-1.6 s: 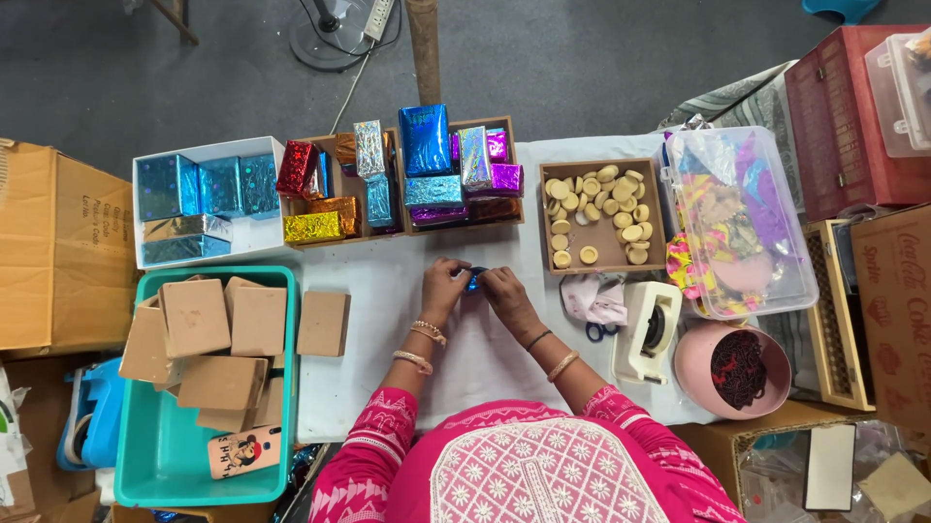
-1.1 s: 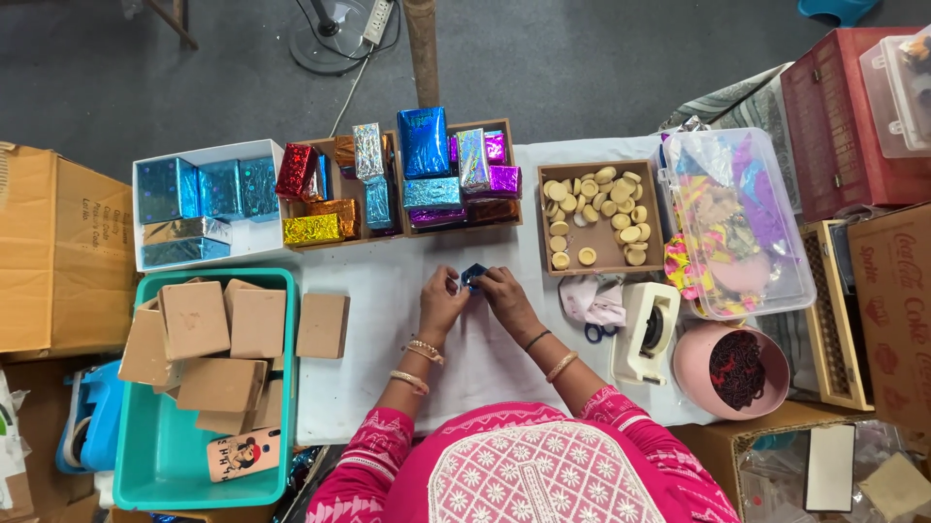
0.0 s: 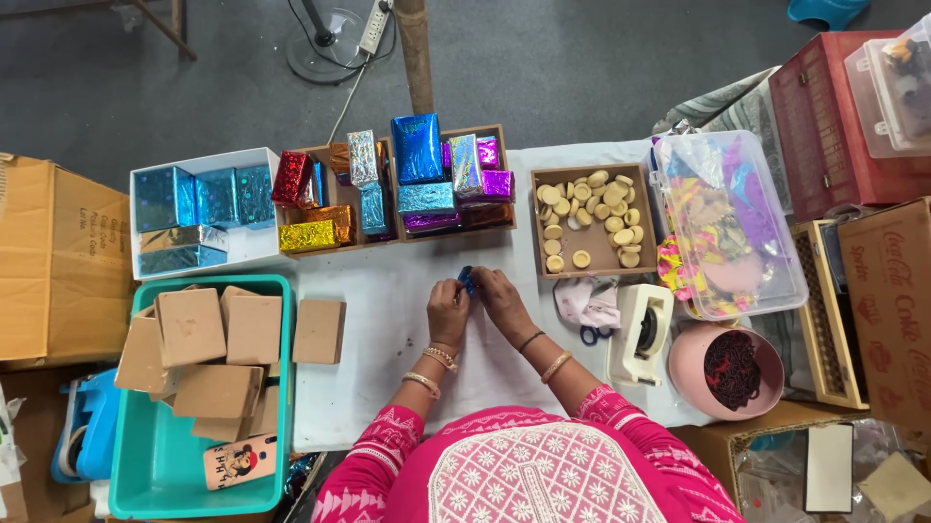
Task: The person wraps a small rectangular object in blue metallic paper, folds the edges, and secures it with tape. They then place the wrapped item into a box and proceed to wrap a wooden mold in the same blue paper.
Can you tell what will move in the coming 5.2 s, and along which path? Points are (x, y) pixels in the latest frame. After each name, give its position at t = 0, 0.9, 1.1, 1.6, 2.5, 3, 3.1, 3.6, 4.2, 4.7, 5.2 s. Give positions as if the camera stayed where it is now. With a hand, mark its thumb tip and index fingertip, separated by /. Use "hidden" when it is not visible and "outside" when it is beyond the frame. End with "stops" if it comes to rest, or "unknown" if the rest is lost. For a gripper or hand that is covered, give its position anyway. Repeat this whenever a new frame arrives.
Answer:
left hand: (464, 289)/(459, 286) (467, 307)/(473, 283) (467, 309)/(475, 285) (468, 310)/(476, 290) (462, 307)/(466, 284) (460, 297)/(470, 283) (460, 297)/(471, 283) (459, 299)/(473, 282) (458, 298)/(473, 282) (457, 296)/(472, 281) (464, 289)/(475, 276)
right hand: (479, 289)/(474, 271) (484, 285)/(484, 270) (489, 279)/(487, 266) (477, 281)/(476, 277) (490, 297)/(475, 285) (490, 296)/(478, 286) (491, 295)/(477, 286) (519, 302)/(517, 289) (651, 368)/(656, 360) (649, 360)/(651, 363) (652, 366)/(659, 367)

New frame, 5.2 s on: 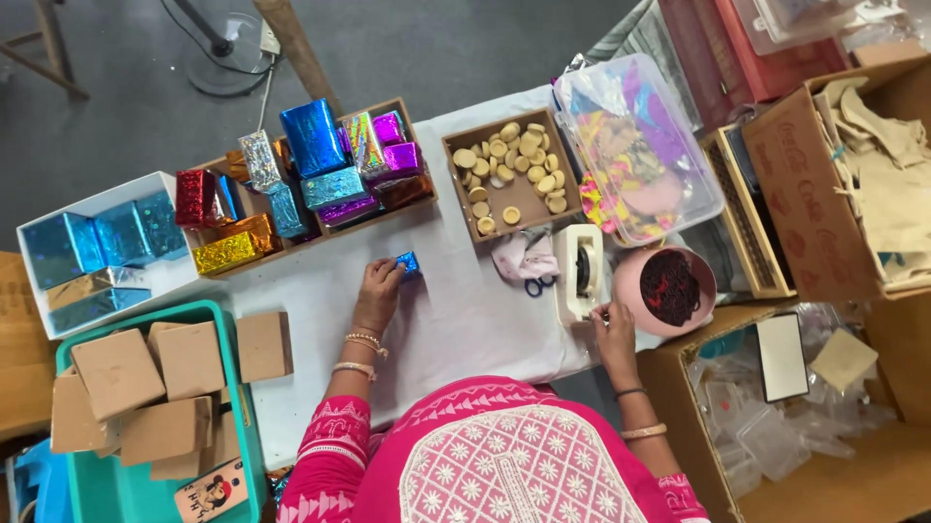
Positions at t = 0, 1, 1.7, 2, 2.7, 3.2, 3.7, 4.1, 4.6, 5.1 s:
small blue foil-wrapped box: (407, 264) (412, 262) (416, 264) (413, 264) (414, 261) (415, 264) (415, 264) (412, 269) (421, 293) (409, 305)
piece of clear tape: hidden (594, 328) (474, 288) (417, 261) hidden hidden hidden hidden hidden hidden
left hand: (396, 279)/(403, 264) (397, 280)/(406, 263) (401, 283)/(410, 264) (402, 284)/(409, 267) (400, 283)/(408, 272) (398, 282)/(406, 270) (403, 280)/(409, 264) (407, 284)/(401, 256) (429, 324)/(420, 296) (409, 313)/(405, 297)
right hand: (593, 313)/(600, 312) (600, 325)/(603, 324) (471, 286)/(474, 284) (416, 260)/(422, 258) (410, 264)/(419, 251) (419, 270)/(426, 253) (419, 270)/(426, 254) (419, 274)/(425, 259) (438, 291)/(440, 287) (429, 311)/(428, 295)

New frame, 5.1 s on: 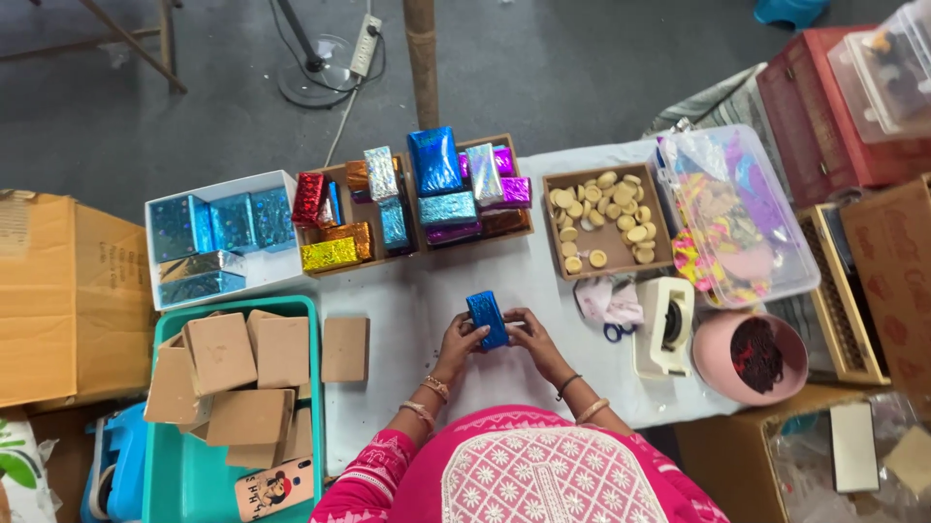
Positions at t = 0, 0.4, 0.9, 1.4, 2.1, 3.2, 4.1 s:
small blue foil-wrapped box: (487, 320) (436, 312) (395, 249) (394, 235) (395, 219) stops
left hand: (486, 327)/(479, 312) (436, 319)/(428, 302) (393, 255)/(382, 241) (383, 230)/(382, 225) (384, 213)/(355, 218) (490, 515)/(548, 504) (534, 515)/(597, 486)
right hand: (508, 328)/(506, 313) (529, 350)/(526, 326) (532, 350)/(528, 330) (530, 349)/(528, 327) (530, 346)/(527, 325) (539, 344)/(535, 324) (544, 344)/(540, 322)

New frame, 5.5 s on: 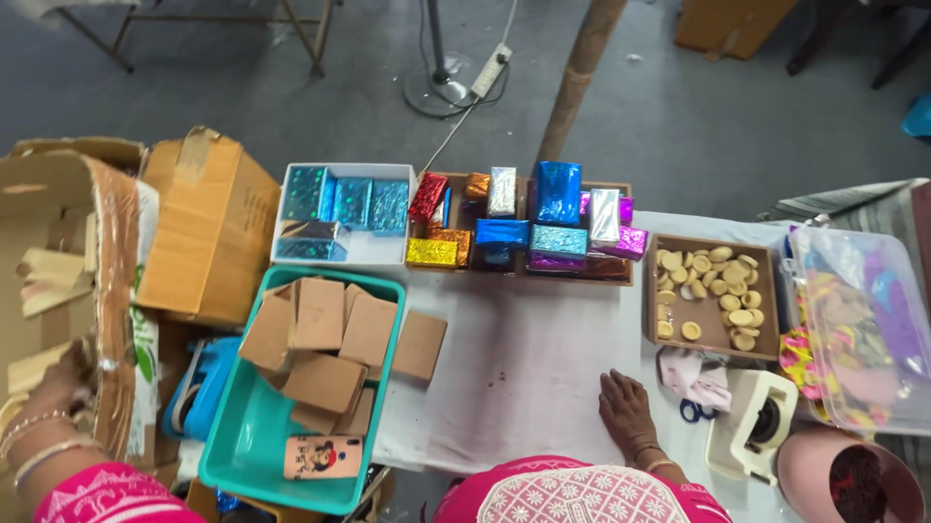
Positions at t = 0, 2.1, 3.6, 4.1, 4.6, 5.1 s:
wooden two-hole mold with swivel lid: (36, 370) hidden (563, 349) (549, 368) (551, 367) (560, 362)
pale pink cloth: (694, 378) (694, 378) (666, 349) (579, 343) (564, 357) (611, 369)
right hand: (603, 399)/(601, 383) (602, 407)/(600, 396) (657, 364)/(664, 349) (571, 362)/(574, 343) (565, 379)/(556, 358) (615, 385)/(621, 368)

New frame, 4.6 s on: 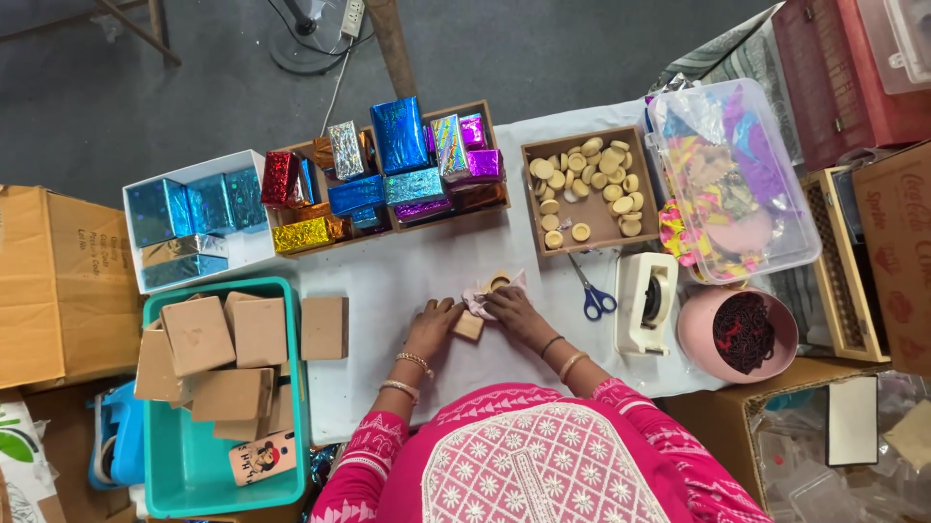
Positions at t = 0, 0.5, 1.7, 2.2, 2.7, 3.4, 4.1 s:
pale pink cloth: (489, 298) (537, 295) (545, 288) stops
small round wooden cap: hidden hidden hidden (509, 277) (472, 315) (456, 322) (462, 321)
left hand: (449, 322)/(462, 305) (451, 332)/(460, 299) (454, 329)/(458, 320) (489, 317)/(481, 286) (485, 323)/(478, 304) (469, 328)/(462, 310) (473, 328)/(467, 310)
right hand: (495, 318)/(481, 301) (543, 309)/(544, 292) (551, 238)/(560, 226) (517, 274)/(520, 268) (565, 239)/(569, 239) (552, 226)/(549, 221) (566, 224)/(567, 221)

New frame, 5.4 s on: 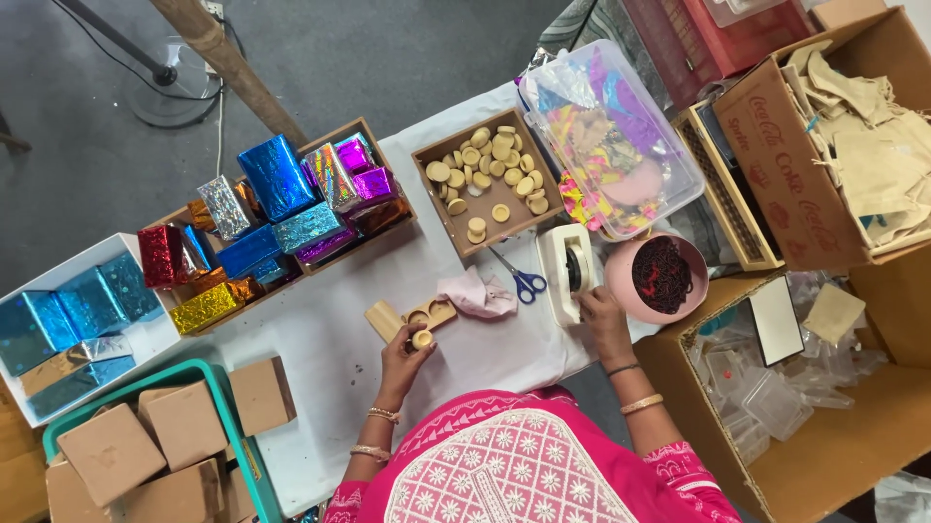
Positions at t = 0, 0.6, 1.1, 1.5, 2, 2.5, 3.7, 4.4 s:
piece of clear tape: hidden hidden hidden hidden (561, 288) (453, 317) (378, 356) (375, 386)
left hand: (434, 344)/(425, 327) (435, 346)/(426, 329) (435, 347)/(426, 331) (433, 348)/(424, 332) (440, 341)/(445, 329) (460, 332)/(457, 322) (375, 355)/(387, 348) (369, 384)/(382, 381)
right hand: (579, 305)/(575, 296) (588, 294)/(590, 288) (574, 304)/(572, 297) (575, 300)/(576, 298) (577, 285)/(575, 282) (462, 320)/(461, 317) (386, 362)/(380, 347) (385, 398)/(366, 373)

